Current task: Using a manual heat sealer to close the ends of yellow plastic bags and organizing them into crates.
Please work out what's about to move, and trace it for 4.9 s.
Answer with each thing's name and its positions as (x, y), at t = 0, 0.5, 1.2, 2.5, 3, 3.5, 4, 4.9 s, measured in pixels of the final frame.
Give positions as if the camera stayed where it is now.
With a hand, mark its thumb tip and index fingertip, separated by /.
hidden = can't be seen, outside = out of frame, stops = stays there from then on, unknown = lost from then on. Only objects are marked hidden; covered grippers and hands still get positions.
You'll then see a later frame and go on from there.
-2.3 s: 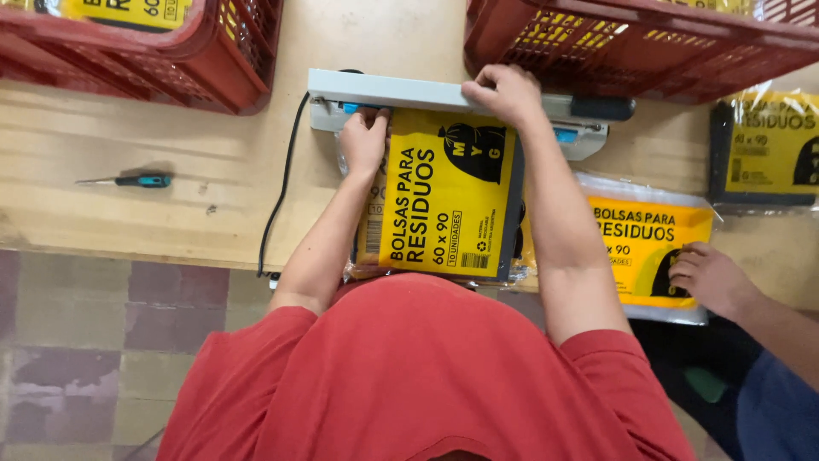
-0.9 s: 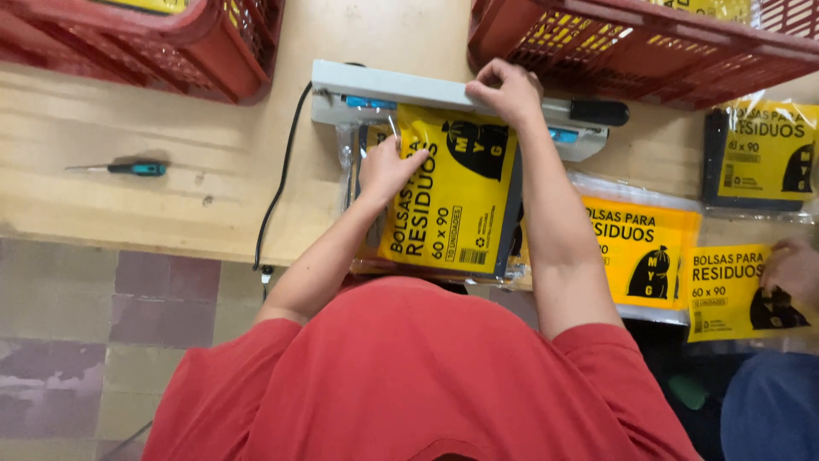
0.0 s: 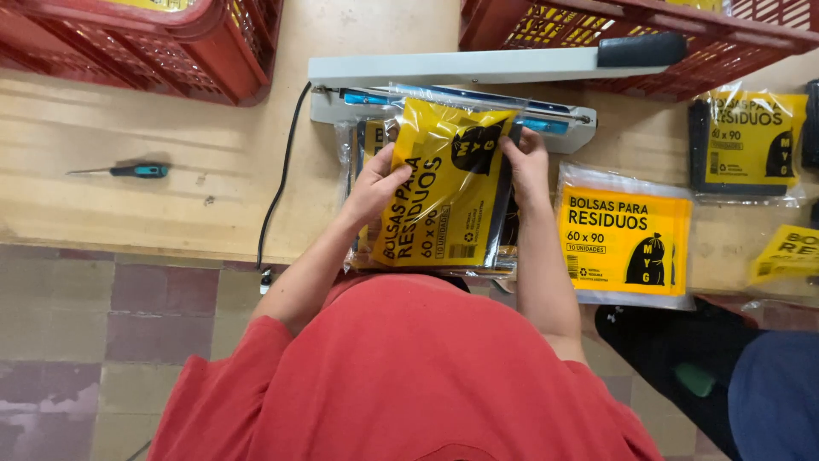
yellow pack of trash bags: (444, 183) (440, 197) (447, 195) outside outside stops
left hand: (411, 167)/(417, 151) (445, 141)/(447, 84) (448, 116)/(440, 123) outside (527, 3)/outside (569, 11)/(551, 8) (559, 18)/(547, 18) (561, 13)/(545, 13)
right hand: (498, 137)/(515, 127) (510, 151)/(509, 151) (531, 148)/(533, 147) (616, 176)/(622, 172) (734, 36)/(745, 29) (639, 11)/(662, 6) outside outside

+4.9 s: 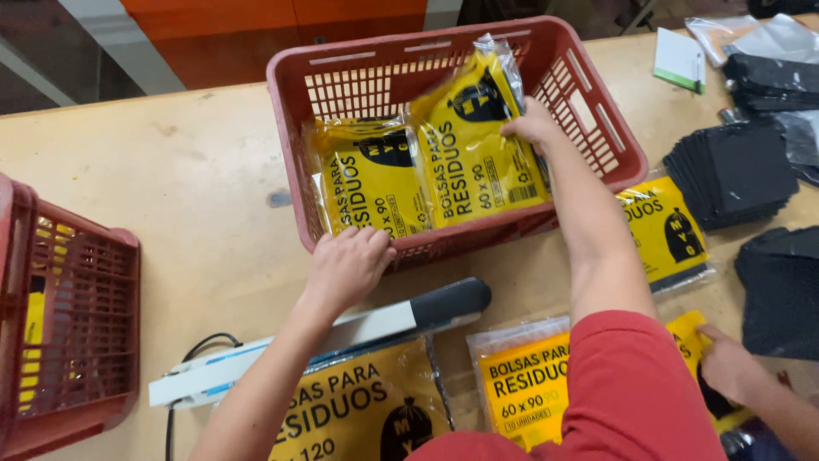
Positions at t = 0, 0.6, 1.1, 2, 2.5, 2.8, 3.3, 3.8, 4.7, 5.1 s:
yellow pack of trash bags: (476, 143) (544, 189) outside (340, 453) (350, 441) (353, 431) (353, 420) (344, 431) (346, 434) (346, 449)
left hand: (391, 251)/(380, 250) (331, 278)/(363, 214) outside (262, 413)/(272, 417) (261, 403)/(242, 403) (259, 391)/(266, 393) (276, 386)/(260, 385) (379, 442)/(358, 388) (375, 441)/(351, 386) (273, 450)/(251, 432)
right hand: (490, 139)/(504, 117) (691, 177)/outside outside/(417, 418) (408, 385)/(408, 376) (397, 345)/(394, 343) (399, 335)/(398, 332) (401, 324)/(407, 323) (377, 343)/(385, 341) (322, 327)/(345, 315) (322, 337)/(343, 322)

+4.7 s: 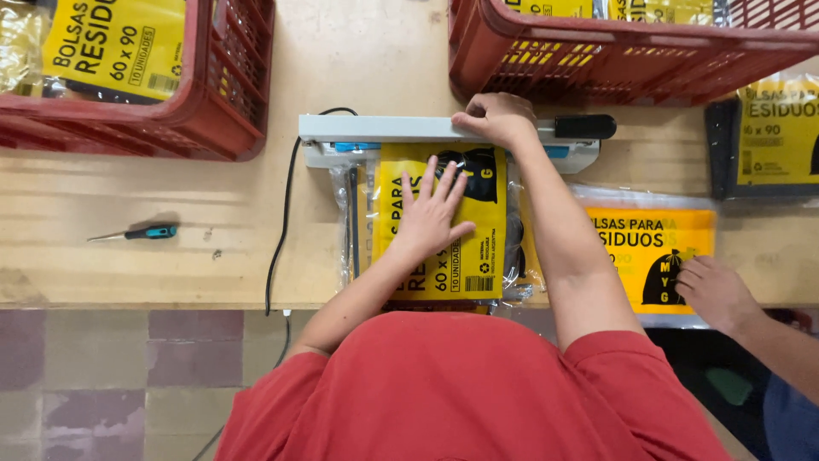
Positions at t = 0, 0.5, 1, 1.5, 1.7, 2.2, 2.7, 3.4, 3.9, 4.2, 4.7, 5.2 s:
yellow pack of trash bags: (444, 220) (441, 234) (448, 221) (454, 208) (445, 234) (449, 217) (441, 216) (23, 64) (126, 77) stops
yellow pack of trash bags: hidden hidden hidden hidden hidden hidden (330, 398) (330, 398) (330, 398) (439, 262) (446, 252) (453, 234)
left hand: (474, 227)/(462, 178) (385, 209)/(366, 191) unknown
right hand: (452, 116)/(467, 119) (454, 120)/(466, 122) (461, 115)/(472, 121) (464, 120)/(479, 129) (454, 122)/(464, 127) (486, 87)/(487, 84) (492, 217)/(507, 183) (502, 229)/(497, 202) (534, 208)/(554, 192) (510, 189)/(525, 179) (507, 179)/(515, 174) (517, 155)/(530, 148)

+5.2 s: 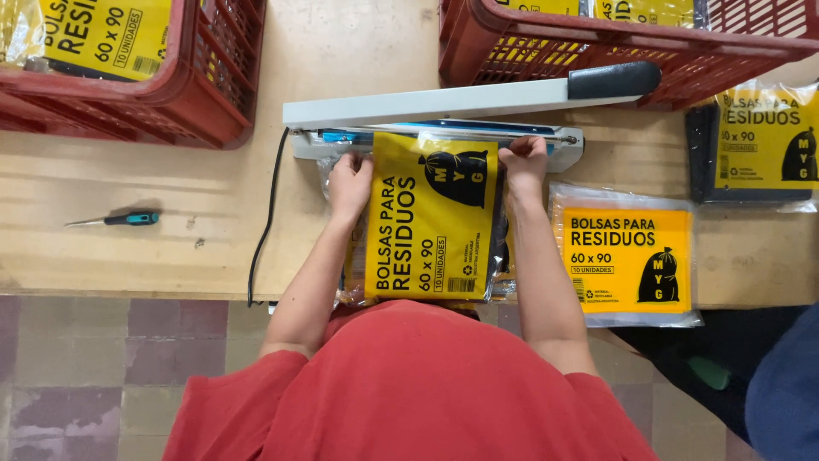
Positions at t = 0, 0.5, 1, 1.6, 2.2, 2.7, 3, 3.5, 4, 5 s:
grey manual heat sealer with lever: (438, 115) (438, 115) (434, 123) (430, 123) (429, 121) (426, 127) (432, 155) stops
yellow pack of trash bags: (433, 215) (432, 207) (430, 212) (422, 198) (425, 197) (429, 216) (430, 218) (428, 234) (405, 239) (396, 189)
left hand: (372, 158)/(371, 161) (368, 150)/(371, 152) (362, 152)/(366, 168) (395, 180)/(378, 185) (404, 185)/(386, 187) (405, 190)/(390, 186) (398, 189)/(396, 189) (389, 149)/(394, 146) (357, 153)/(360, 151) (348, 240)/(330, 196)
right hand: (502, 151)/(515, 144) (487, 104)/(491, 117) (445, 111)/(454, 109) (448, 114)/(455, 112) (449, 112)/(456, 110) (463, 86)/(466, 88) (496, 115)/(493, 116) (479, 156)/(498, 140) (489, 152)/(494, 148) (463, 189)/(466, 171)

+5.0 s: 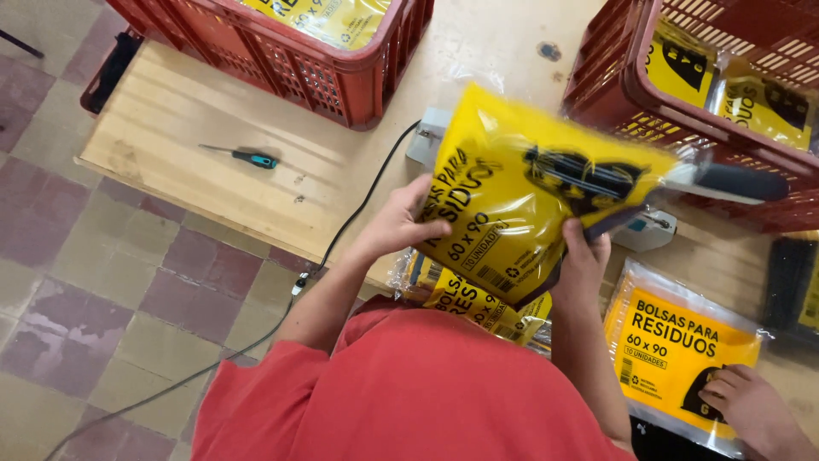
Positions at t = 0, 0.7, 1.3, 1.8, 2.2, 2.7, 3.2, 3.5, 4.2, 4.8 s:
grey manual heat sealer with lever: (627, 202) (627, 202) (627, 202) (627, 202) (627, 202) (592, 162) (568, 164) (557, 163) (549, 169) (571, 165)
yellow pack of trash bags: (525, 199) outside outside stops
yellow pack of trash bags: (480, 307) (480, 307) (498, 260) (503, 249) (510, 243) (503, 251) (501, 253) (505, 251) (507, 248) (512, 248)
left hand: (455, 231)/(455, 188) (359, 87)/(360, 78) (472, 204)/(452, 200) (474, 175)/(470, 183) (478, 161)/(475, 170) (478, 163)/(472, 176) (485, 192)/(474, 199) (503, 206)/(478, 209) (505, 216)/(480, 209) (483, 218)/(474, 219)
right hand: (570, 223)/(575, 210) (617, 268)/(631, 258) (579, 241)/(593, 235) (588, 216)/(590, 219) (603, 198)/(612, 208) (567, 148)/(573, 161) (558, 158)/(562, 163) (557, 157)/(562, 164) (560, 155)/(563, 162) (593, 196)/(605, 184)

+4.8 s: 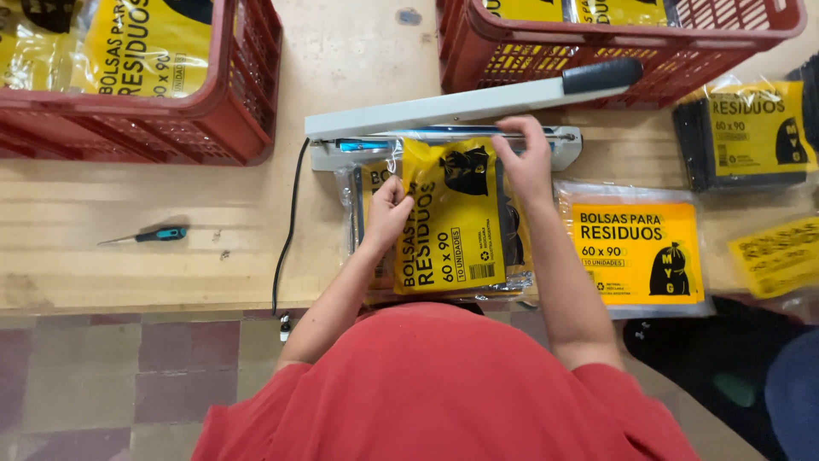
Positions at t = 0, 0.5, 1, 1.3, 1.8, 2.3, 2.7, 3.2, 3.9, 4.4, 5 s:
yellow pack of trash bags: (452, 215) (440, 231) (431, 226) (432, 214) (347, 103) (55, 32) stops
bunch of yellow trash bag packs: outside outside outside outside outside outside outside outside outside outside (435, 201)
left hand: (407, 200)/(398, 205) (371, 176)/(376, 175) (387, 181)/(384, 181) (347, 218)/(290, 139) (259, 151)/(227, 127) outside (478, 29)/(485, 13) (536, 40)/(509, 52) (535, 40)/(513, 43) outside (389, 193)/(382, 183)
right hand: (491, 140)/(496, 125) (492, 157)/(491, 154) (469, 202)/(463, 185) (449, 204)/(469, 191) (461, 187)/(446, 140) (547, 213)/(543, 190) (672, 127)/(682, 128) outside (521, 1)/outside outside (478, 205)/(494, 176)

